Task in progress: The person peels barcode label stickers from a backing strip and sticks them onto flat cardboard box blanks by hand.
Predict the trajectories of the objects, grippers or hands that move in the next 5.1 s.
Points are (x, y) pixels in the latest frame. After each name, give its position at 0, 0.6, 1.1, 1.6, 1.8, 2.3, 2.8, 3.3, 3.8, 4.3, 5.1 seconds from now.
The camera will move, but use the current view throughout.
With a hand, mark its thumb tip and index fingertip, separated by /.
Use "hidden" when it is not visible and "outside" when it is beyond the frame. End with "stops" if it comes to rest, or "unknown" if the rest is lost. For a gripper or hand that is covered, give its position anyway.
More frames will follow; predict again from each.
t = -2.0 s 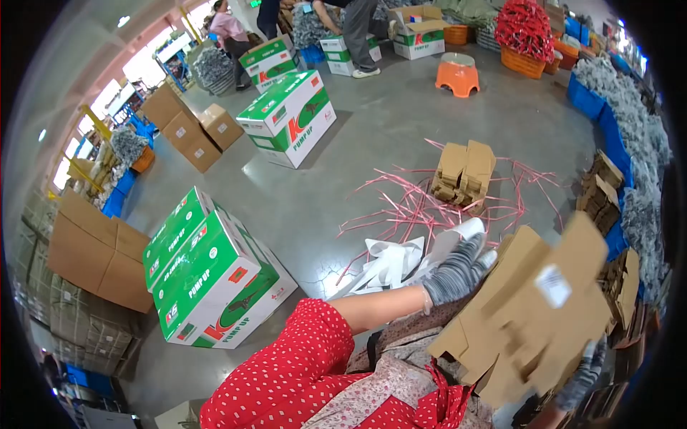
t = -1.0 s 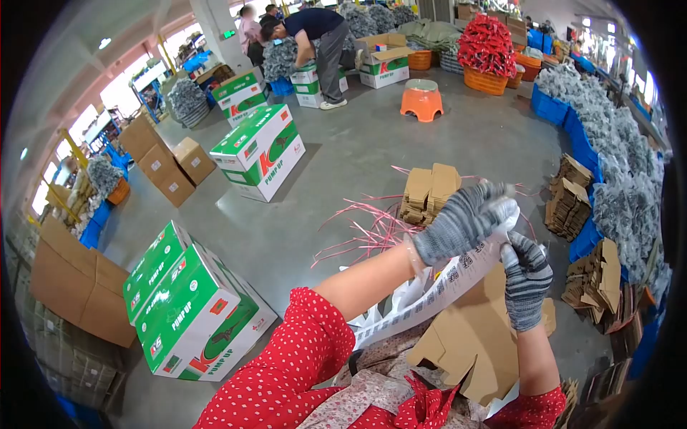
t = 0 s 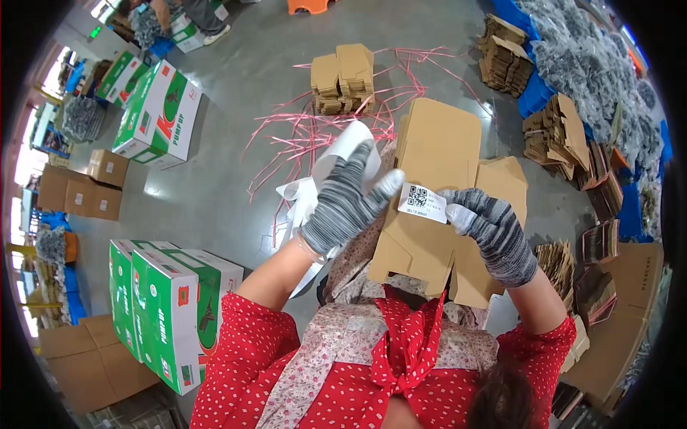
white label backing strip: (322, 182) (351, 169) (352, 181) (372, 180) (411, 167) (407, 149) (318, 181) (324, 167) (336, 176) (341, 174) (317, 220)
flat cardboard box blank: (442, 214) (469, 205) (521, 193) (584, 207) (584, 207) (584, 207) (584, 207) (584, 207) (584, 207) (584, 207) hidden
flat cardboard box blank: hidden hidden (447, 214) (447, 214) (447, 214) (447, 214) (447, 214) (447, 214) (447, 214) (451, 207) (537, 171)
white barcode sticker: (423, 203) (427, 201) (462, 170) (522, 185) (549, 194) (549, 194) hidden hidden hidden hidden hidden
white barcode sticker: hidden hidden hidden hidden hidden hidden (460, 150) (445, 193) (425, 205) (424, 206) (533, 140)
left hand: (396, 182)/(364, 148) (419, 198)/(389, 150) (405, 165)/(376, 132) (394, 87)/(373, 40) (462, 47)/(439, 1) (448, 58)/(436, 57) (324, 87)/(316, 69) (375, 174)/(359, 141) (403, 192)/(384, 156) (411, 198)/(378, 148) (376, 168)/(356, 132)
right hand: (453, 221)/(444, 208) (526, 189)/(539, 179) (553, 209)/(558, 193) (534, 154)/(540, 137) (465, 124)/(478, 85) (452, 112)/(458, 85) (490, 176)/(489, 158) (478, 199)/(467, 202) (447, 199)/(443, 205) (527, 187)/(538, 183) (558, 202)/(561, 196)

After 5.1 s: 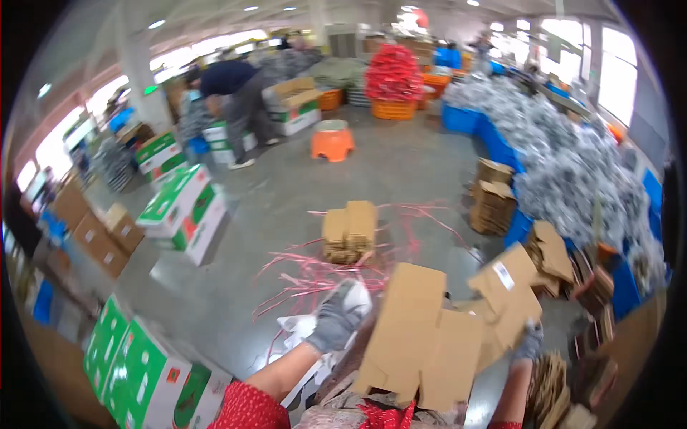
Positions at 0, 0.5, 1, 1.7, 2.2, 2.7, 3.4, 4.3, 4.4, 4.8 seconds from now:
white label backing strip: (317, 343) (329, 346) (342, 336) (359, 317) (321, 330) (331, 324) (347, 320) (348, 328) (358, 318) (375, 302)
flat cardboard box blank: (507, 300) (496, 308) (485, 315) (485, 315) (485, 315) (485, 315) (485, 315) hidden hidden hidden
flat cardboard box blank: (419, 341) (419, 341) (419, 341) (419, 341) (419, 341) (419, 341) (425, 341) (485, 328) (490, 315) (490, 315)
white barcode sticker: (503, 276) hidden hidden hidden hidden hidden (476, 310) hidden hidden hidden
white barcode sticker: hidden hidden hidden hidden (415, 311) (400, 338) (400, 338) (482, 320) (481, 319) (475, 315)
left hand: (365, 311)/(353, 285) (379, 239)/(369, 259) (389, 287)/(396, 258) (384, 263)/(387, 247) (325, 286)/(327, 265) (384, 331)/(365, 302) (406, 341)/(384, 299) (370, 277)/(363, 249) (394, 260)/(387, 230) (413, 231)/(413, 217)
right hand: (528, 320)/(532, 314) (470, 274)/(463, 264) (406, 279)/(407, 268) (400, 291)/(400, 280) (435, 315)/(436, 312) (410, 333)/(420, 335) (477, 348)/(489, 340) (514, 305)/(517, 300) (477, 288)/(479, 279) (420, 264)/(423, 251)

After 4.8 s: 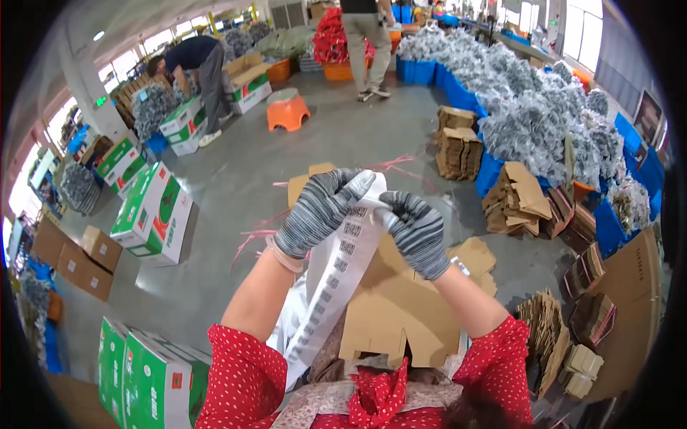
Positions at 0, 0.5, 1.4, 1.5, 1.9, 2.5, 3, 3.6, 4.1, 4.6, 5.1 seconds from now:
white label backing strip: (338, 263) (327, 279) (300, 284) (296, 295) (301, 303) (316, 292) (307, 300) (360, 266) (346, 233) (341, 281) (323, 282)
flat cardboard box blank: (399, 306) (399, 306) (399, 306) (399, 306) (399, 306) (402, 296) (410, 283) (469, 266) stops
white barcode sticker: hidden hidden (383, 258) (395, 267) (389, 298) (380, 303) (387, 277) (463, 261) stops
left hand: (364, 180)/(364, 166) (356, 209)/(363, 198) (302, 247)/(304, 221) (298, 259)/(299, 235) (356, 288)/(336, 265) (377, 298)/(349, 259) (360, 273)/(342, 252) (360, 216)/(356, 187) (330, 214)/(335, 206) (342, 233)/(354, 214) (349, 226)/(360, 216)
right hand: (381, 216)/(382, 201) (378, 227)/(378, 214) (396, 264)/(398, 255) (406, 270)/(407, 263) (393, 293)/(395, 289) (462, 278)/(471, 269) (478, 277)/(484, 262) (410, 243)/(410, 223) (363, 238)/(363, 225) (372, 245)/(368, 226) (372, 240)/(373, 223)

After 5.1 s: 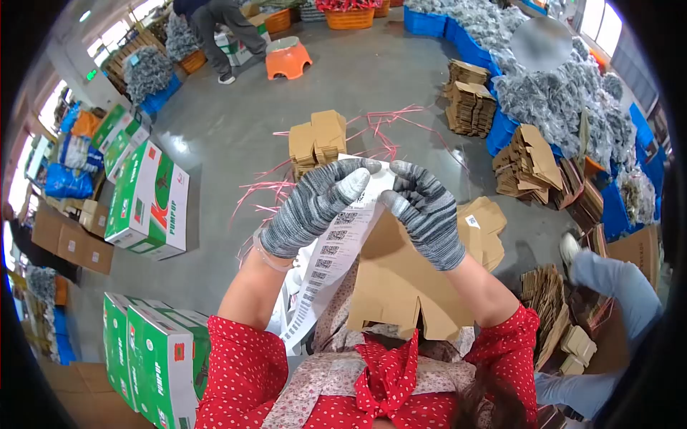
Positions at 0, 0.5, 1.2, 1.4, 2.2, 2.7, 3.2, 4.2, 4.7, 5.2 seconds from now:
white label backing strip: (331, 247) (317, 274) (317, 275) (304, 248) (331, 237) (323, 280) (350, 243) (313, 266) (312, 246) (310, 254)
flat cardboard box blank: (406, 279) (406, 279) (406, 279) (406, 279) (416, 261) (496, 206) (485, 230) (485, 230) (485, 230) hidden
white barcode sticker: hidden hidden (401, 257) (390, 264) (386, 263) (487, 180) (479, 223) (479, 223) (479, 223) hidden
white barcode sticker: hidden hidden hidden hidden hidden hidden hidden (404, 247) (387, 260) (399, 256)
left hand: (364, 180)/(377, 167) (369, 195)/(372, 181) (326, 231)/(310, 208) (363, 251)/(336, 221) (401, 267)/(359, 218) (349, 228)/(331, 204) (389, 149)/(369, 109) (309, 207)/(296, 188) (375, 257)/(346, 226) (398, 273)/(361, 232)
right hand: (388, 196)/(389, 176) (387, 201)/(388, 186) (427, 252)/(420, 250) (412, 260)/(408, 257) (478, 267)/(488, 258) (530, 234)/(531, 227) (432, 204)/(438, 182) (431, 256)/(421, 248) (399, 263)/(404, 251) (471, 260)/(480, 250)

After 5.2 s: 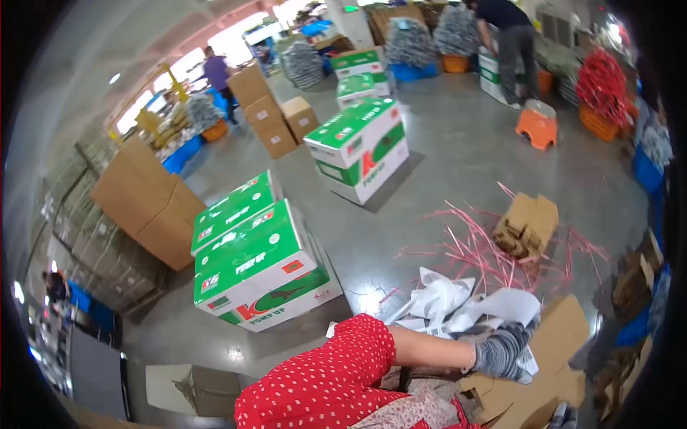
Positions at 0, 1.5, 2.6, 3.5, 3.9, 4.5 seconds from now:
white label backing strip: (488, 309) (556, 330) (479, 332) (507, 307) (484, 316) (532, 333)
flat cardboard box blank: (537, 370) (571, 394) (571, 394) (571, 394) hidden hidden
flat cardboard box blank: hidden (525, 379) (525, 379) (531, 372) (586, 370) (569, 397)
white barcode sticker: (526, 363) (573, 392) (573, 392) (573, 392) hidden hidden
white barcode sticker: hidden hidden (526, 363) (508, 360) (581, 345) (566, 381)
left hand: (524, 374)/(529, 324) (603, 303)/(604, 282) (524, 315)/(523, 282) (519, 371)/(536, 318) (522, 329)/(531, 301) (600, 284)/(610, 241)
right hand: (562, 404)/(568, 403) (584, 317)/(596, 304) (556, 370)/(548, 368) (553, 408)/(566, 405) (588, 414)/(597, 410) (579, 335)/(595, 319)

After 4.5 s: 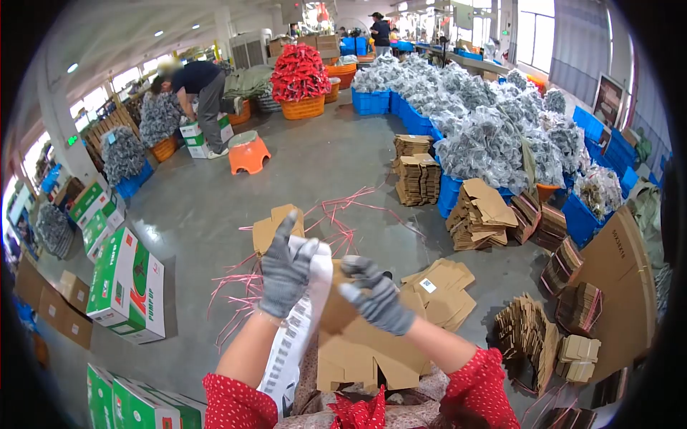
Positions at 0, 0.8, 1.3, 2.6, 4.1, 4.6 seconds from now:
white label backing strip: (295, 327) (273, 324) (275, 326) (288, 342) (268, 332) (291, 324)
flat cardboard box blank: (367, 343) (367, 343) (367, 343) (438, 296) (408, 290) (408, 290)
white barcode sticker: hidden (334, 295) (341, 331) (428, 287) (388, 293) hidden
left hand: (315, 244)/(292, 213) (269, 268)/(263, 252) (327, 330)/(300, 307) (294, 289)/(276, 264) (311, 321)/(295, 308) (347, 334)/(312, 302)
right hand: (346, 284)/(347, 262) (354, 306)/(355, 293) (351, 329)/(352, 329) (464, 283)/(470, 276) (359, 318)/(359, 333) (386, 303)/(396, 287)

